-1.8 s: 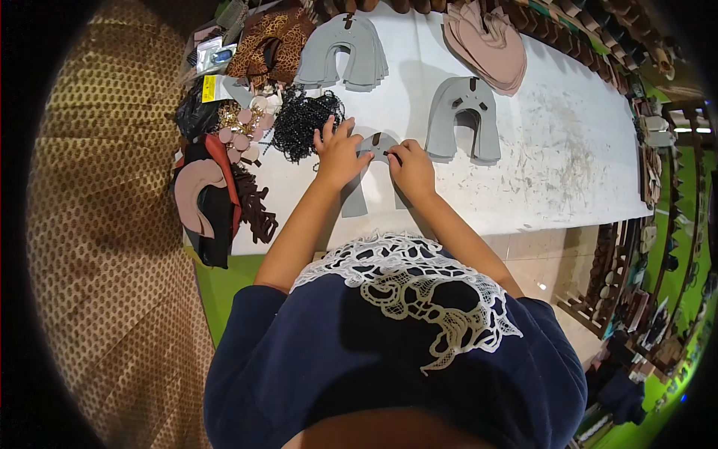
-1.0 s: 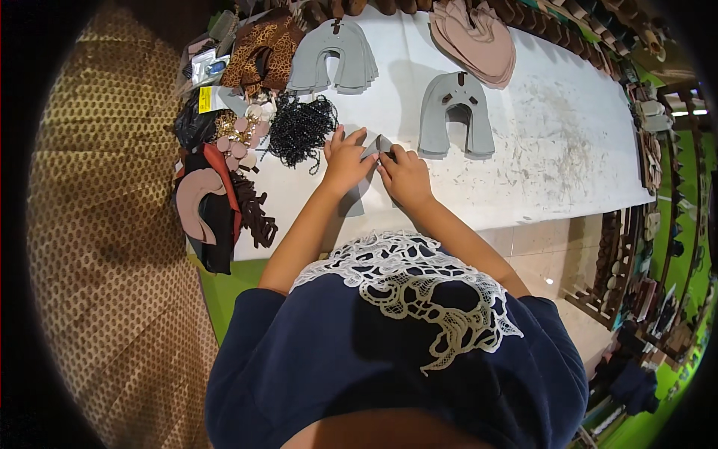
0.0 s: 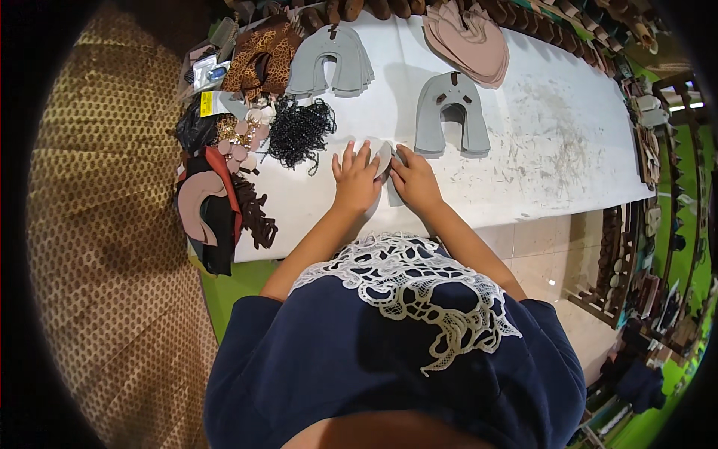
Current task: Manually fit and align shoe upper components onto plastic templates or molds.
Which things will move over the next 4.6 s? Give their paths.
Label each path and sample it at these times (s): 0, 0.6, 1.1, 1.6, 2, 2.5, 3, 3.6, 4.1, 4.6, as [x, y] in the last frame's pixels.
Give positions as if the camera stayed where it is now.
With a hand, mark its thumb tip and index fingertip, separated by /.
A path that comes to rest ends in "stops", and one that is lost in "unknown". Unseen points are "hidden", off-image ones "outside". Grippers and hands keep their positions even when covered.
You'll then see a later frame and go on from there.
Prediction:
grey U-shaped shoe upper: [383, 154] [382, 154] [380, 152] [381, 152] [380, 149] [377, 147] [374, 145] [372, 145] [365, 151] [362, 151]
left hand: [378, 179]/[378, 159] [383, 180]/[378, 156] [372, 150]/[370, 154] [367, 154]/[367, 155] [363, 153]/[362, 154] [361, 151]/[356, 153] [378, 149]/[360, 149] [366, 150]/[358, 150] [354, 143]/[339, 142] [347, 147]/[331, 156]

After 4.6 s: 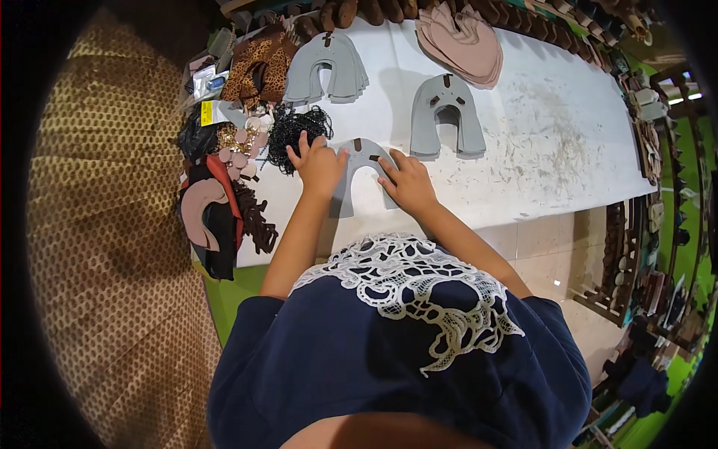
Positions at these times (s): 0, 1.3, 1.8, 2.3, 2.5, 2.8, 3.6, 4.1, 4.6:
short dark brown strip: hidden hidden hidden hidden hidden [283, 223] [336, 193] [348, 167] [352, 164]
left hand: [345, 152]/[330, 161] [356, 203]/[342, 176] [298, 214]/[295, 207] [258, 223]/[256, 216] [263, 222]/[262, 214] [269, 221]/[270, 213] [332, 200]/[331, 196] [347, 170]/[343, 168] [349, 167]/[345, 163]
right hand: [383, 181]/[382, 160] [364, 192]/[362, 169] [318, 205]/[306, 194] [293, 232]/[279, 219] [291, 231]/[279, 219] [296, 225]/[290, 217] [341, 196]/[342, 189] [371, 173]/[370, 166] [379, 171]/[378, 164]

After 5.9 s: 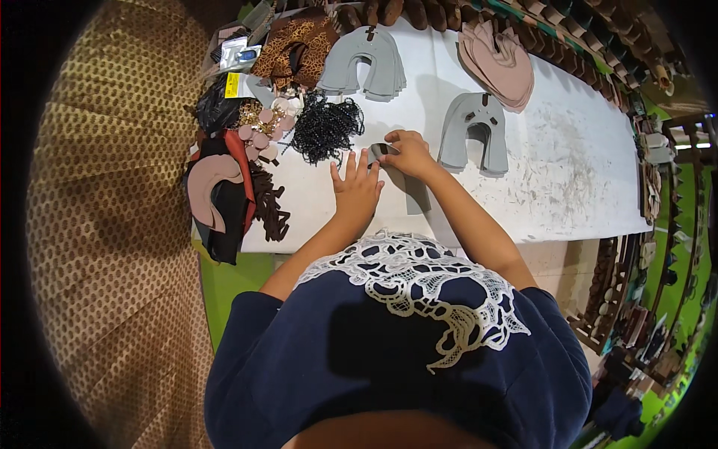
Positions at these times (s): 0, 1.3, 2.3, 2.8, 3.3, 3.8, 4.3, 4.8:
right hand: [381, 162]/[387, 154] [382, 155]/[380, 152] [381, 149]/[381, 148] [380, 150]/[379, 147] [382, 148]/[378, 146] stops

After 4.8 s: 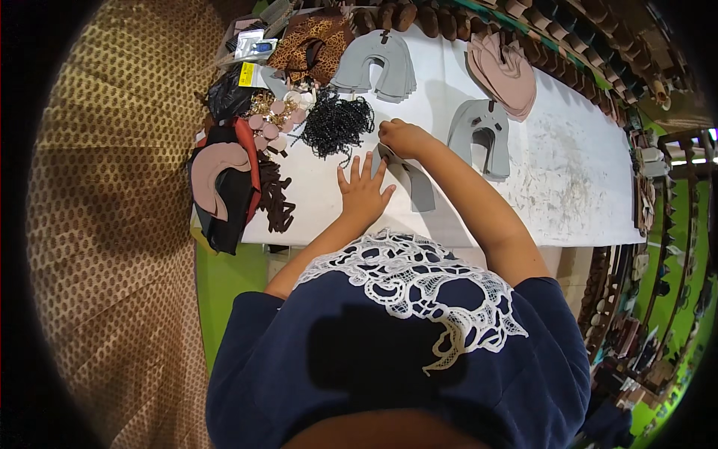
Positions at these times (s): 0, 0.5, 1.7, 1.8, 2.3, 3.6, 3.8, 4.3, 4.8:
grey U-shaped shoe upper: [388, 155] [389, 155] [383, 170] [385, 169] [388, 157] [393, 152] stops
left hand: [392, 188]/[383, 161] [393, 187]/[383, 160] [388, 190]/[376, 169] [387, 191]/[376, 170] [391, 188]/[381, 162] [379, 160]/[376, 158] stops
right hand: [392, 146]/[385, 143] [392, 150]/[385, 146] [391, 160]/[386, 156] [392, 161]/[387, 156] [393, 157]/[391, 156] [397, 169]/[394, 160] stops

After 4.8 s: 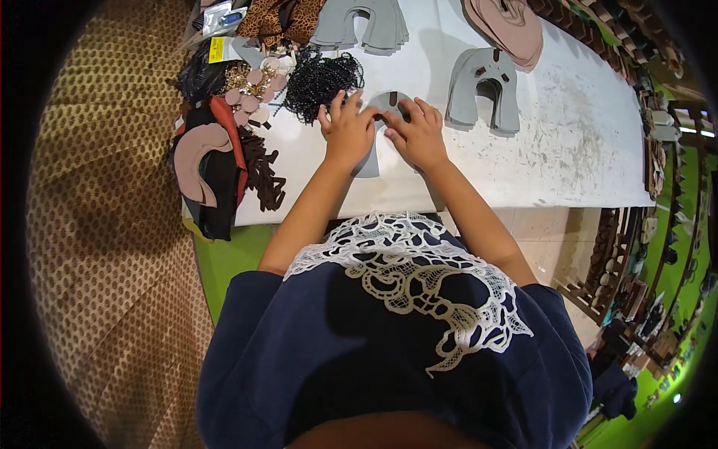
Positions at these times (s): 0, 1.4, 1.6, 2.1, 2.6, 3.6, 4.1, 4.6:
grey U-shaped shoe upper: [388, 108] [392, 113] [393, 113] [392, 113] [393, 114] [429, 119] [486, 68] [492, 67]
short dark brown strip: hidden [410, 117] [410, 117] [410, 117] [420, 119] [445, 126] [499, 77] [502, 77]
short dark brown strip: [378, 117] [378, 118] hidden hidden hidden [408, 124] [470, 68] hidden
left hand: [371, 122]/[374, 115] [375, 131]/[373, 118] [378, 125]/[376, 122] [378, 121]/[374, 121] [378, 133]/[381, 117] [392, 119]/[383, 119] [456, 62]/[447, 60] [471, 93]/[478, 63]
right hand: [390, 131]/[386, 114] [415, 126]/[418, 116] [417, 126]/[419, 117] [417, 125]/[419, 117] [409, 128]/[414, 113] [452, 130]/[458, 126] [503, 76]/[505, 78] [473, 94]/[482, 64]

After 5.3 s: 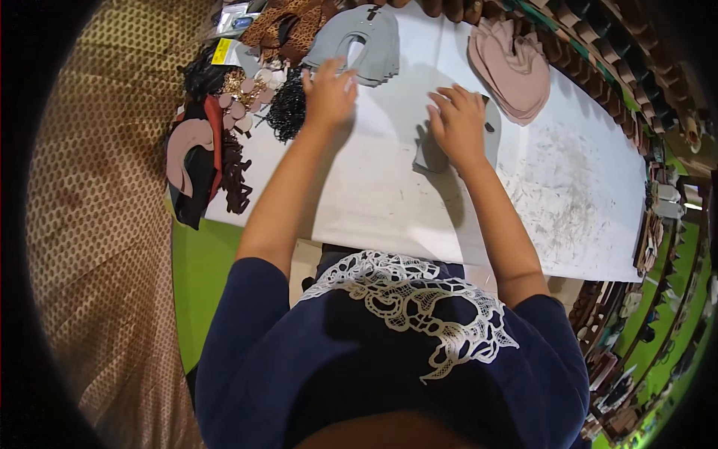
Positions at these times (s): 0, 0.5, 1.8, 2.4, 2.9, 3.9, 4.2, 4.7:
grey U-shaped shoe upper: [365, 27] [366, 26] [362, 151] stops
short dark brown strip: hidden hidden hidden hidden hidden [262, 180] [294, 173] [348, 183]
left hand: [356, 87]/[358, 76] [321, 63]/[327, 55] [357, 188]/[352, 159] [356, 193]/[344, 164] [313, 198]/[310, 190] [256, 186]/[255, 175] [287, 179]/[288, 173] [345, 188]/[351, 182]
right hand: [431, 108]/[433, 94] [383, 80]/[383, 74] [366, 190]/[374, 164] [374, 200]/[386, 169] [346, 189]/[345, 182] [274, 182]/[274, 175] [299, 179]/[302, 172] [351, 185]/[347, 178]

